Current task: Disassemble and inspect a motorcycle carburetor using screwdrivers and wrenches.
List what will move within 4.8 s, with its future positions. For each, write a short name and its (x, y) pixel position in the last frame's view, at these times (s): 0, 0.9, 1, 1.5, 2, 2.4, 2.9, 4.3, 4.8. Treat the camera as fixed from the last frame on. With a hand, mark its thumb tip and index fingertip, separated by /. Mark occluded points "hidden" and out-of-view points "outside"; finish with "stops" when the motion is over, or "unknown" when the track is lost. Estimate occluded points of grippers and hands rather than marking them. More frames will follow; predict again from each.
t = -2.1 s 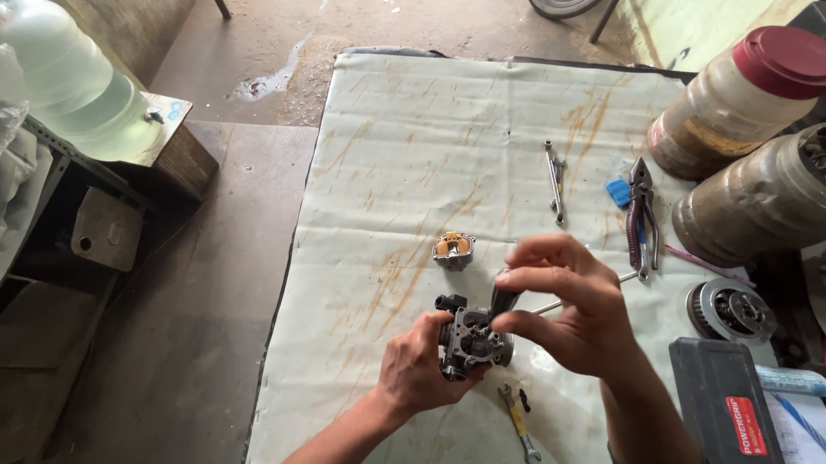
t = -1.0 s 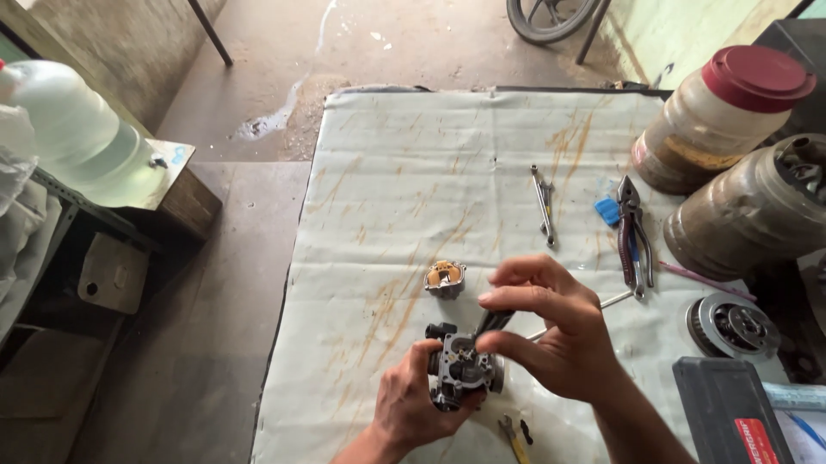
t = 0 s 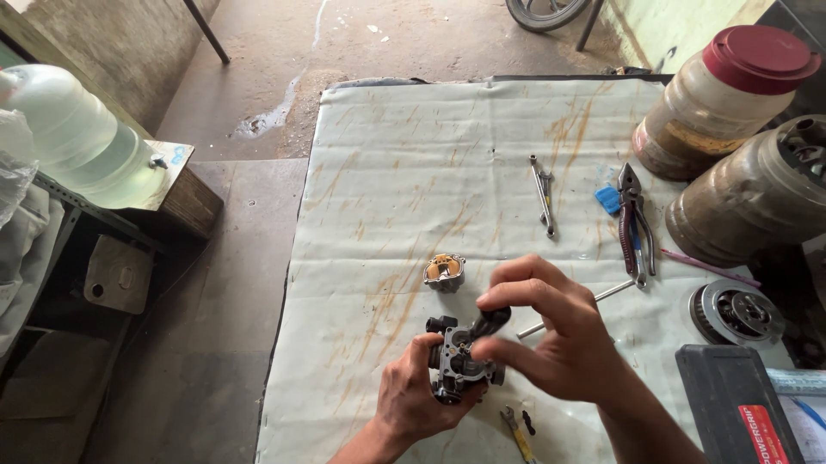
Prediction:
black-handled screwdriver: (490, 321) (480, 316) (484, 317) (493, 303) (486, 311) (492, 308) (494, 299) (551, 312) (523, 310)
right hand: (478, 352)/(488, 302) (489, 327)/(474, 285) (478, 353)/(480, 291) (499, 308)/(493, 269) (487, 357)/(481, 285) (481, 331)/(487, 294) (485, 315)/(480, 267) (530, 296)/(512, 276) (482, 328)/(483, 308)

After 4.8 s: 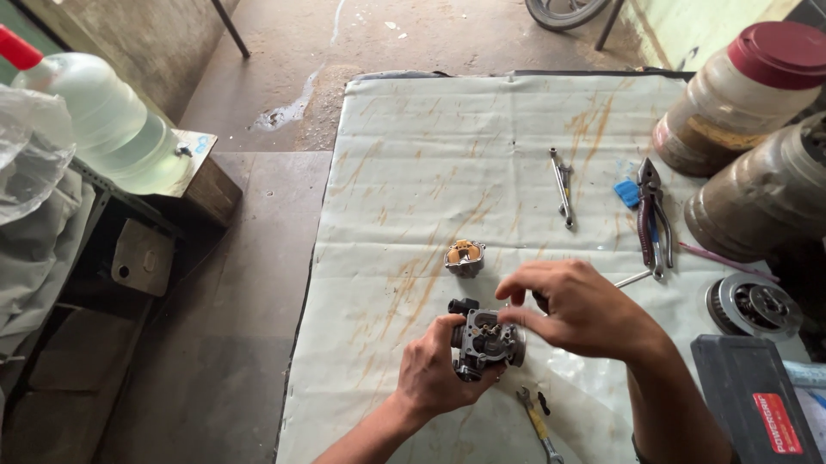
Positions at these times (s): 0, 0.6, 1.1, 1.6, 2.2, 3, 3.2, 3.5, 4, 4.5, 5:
black-handled screwdriver: (542, 302) (541, 302) (540, 302) (514, 306) (505, 319) (504, 315) (504, 315) (517, 317) (537, 320) (529, 312) (515, 305)
small brass carburetor jet: (507, 304) (467, 267) (423, 226) stops
right hand: (501, 318)/(503, 298) (474, 244)/(477, 239) (583, 238)/(554, 246) (548, 249)/(526, 239) (534, 277)/(514, 264) (537, 300)/(552, 319) (513, 285)/(518, 315) (537, 273)/(530, 309) (561, 274)/(548, 310) (552, 264)/(541, 301) (527, 268)/(531, 305)

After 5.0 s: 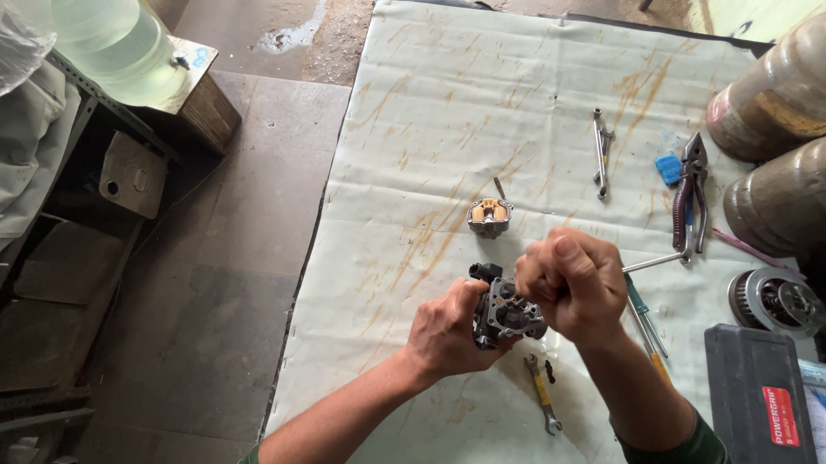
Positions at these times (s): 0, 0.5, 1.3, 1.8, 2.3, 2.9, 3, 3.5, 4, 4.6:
black-handled screwdriver: (555, 283) (543, 274) stops
left hand: (517, 336)/(486, 287) (514, 332)/(479, 284) (513, 336)/(477, 285) (509, 334)/(475, 285) stops
right hand: (571, 243)/(564, 282) (519, 297)/(535, 250) (532, 288)/(537, 252) (526, 284)/(528, 250) (530, 284)/(535, 253) (533, 280)/(538, 250) (533, 282)/(538, 251) (530, 293)/(533, 260) (531, 286)/(541, 252) (533, 283)/(540, 249)

